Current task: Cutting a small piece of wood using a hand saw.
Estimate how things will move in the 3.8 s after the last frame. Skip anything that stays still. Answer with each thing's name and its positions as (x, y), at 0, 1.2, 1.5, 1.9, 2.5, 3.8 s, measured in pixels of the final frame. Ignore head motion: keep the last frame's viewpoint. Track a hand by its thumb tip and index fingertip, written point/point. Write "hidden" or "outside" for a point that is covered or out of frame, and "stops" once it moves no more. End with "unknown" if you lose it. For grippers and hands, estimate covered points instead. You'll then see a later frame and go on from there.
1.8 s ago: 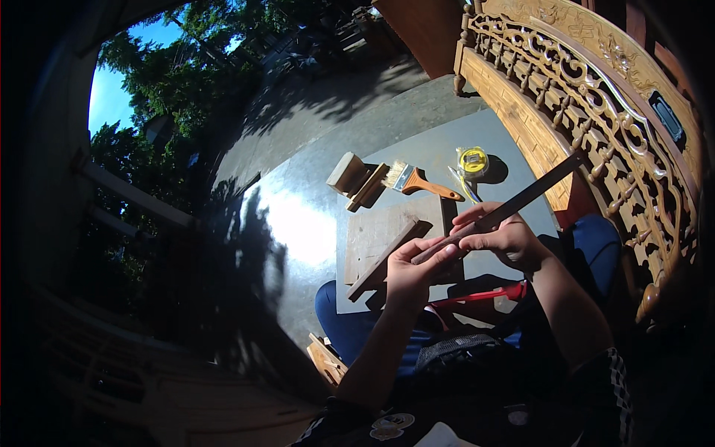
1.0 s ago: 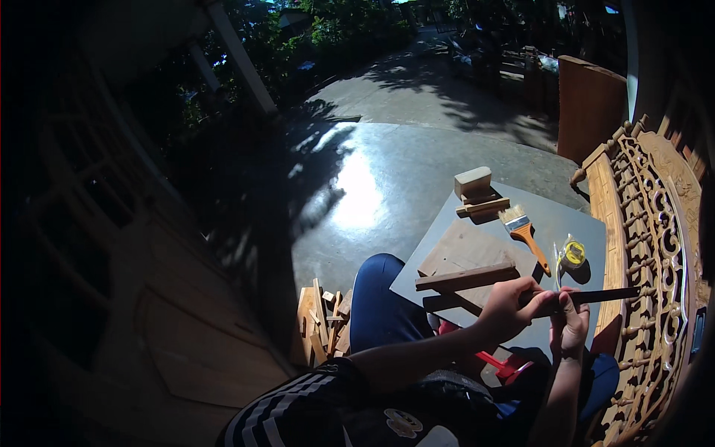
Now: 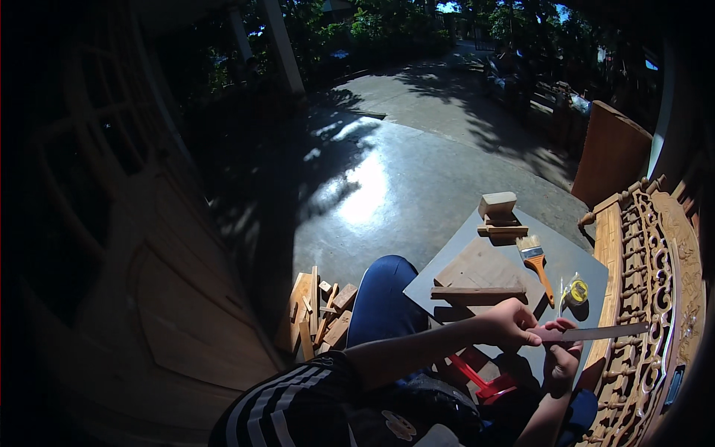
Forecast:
long flat saw blade with wrapped handle: (590, 333) (605, 310) (602, 295) (576, 269) (530, 301) (531, 300)
left hand: (541, 343)/(533, 340) (545, 349)/(539, 343) (536, 362)/(543, 349) (512, 298)/(513, 284) (518, 293)/(512, 287) (520, 300)/(519, 289)
right hand: (549, 351)/(558, 322) (575, 336)/(575, 326) (581, 326)/(576, 322) (562, 338)/(562, 335) (528, 348)/(536, 339) (535, 347)/(538, 341)

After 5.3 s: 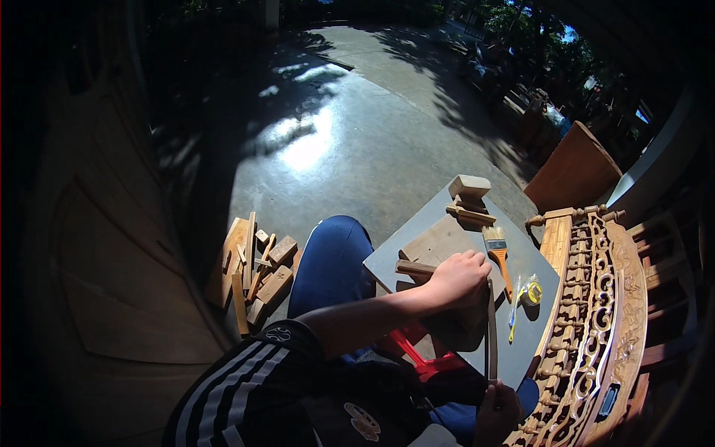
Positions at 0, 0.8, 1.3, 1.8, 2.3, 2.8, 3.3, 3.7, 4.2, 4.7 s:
long flat saw blade with wrapped handle: (493, 341) (493, 336) (488, 292) (490, 325) (487, 312) (486, 288) (488, 308) (483, 320) (485, 302) (488, 294)
right hand: (493, 387)/(496, 384) (488, 385)/(488, 387) (489, 336)/(495, 332) (493, 366)/(496, 363) (489, 355)/(492, 350) (482, 334)/(485, 331) (481, 351)/(485, 347) (473, 363)/(478, 359) (476, 340)/(480, 340) (475, 335)/(480, 337)

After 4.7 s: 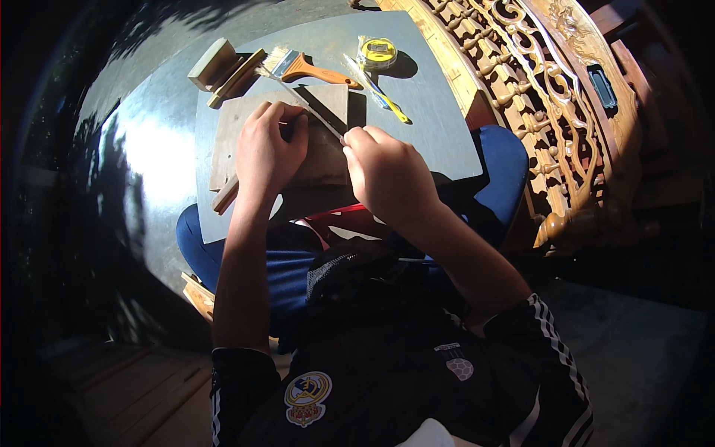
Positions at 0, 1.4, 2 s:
long flat saw blade with wrapped handle: (316, 115) (352, 151) (356, 146)
right hand: (357, 160)/(363, 157) (397, 199)/(400, 196) (403, 199)/(403, 190)

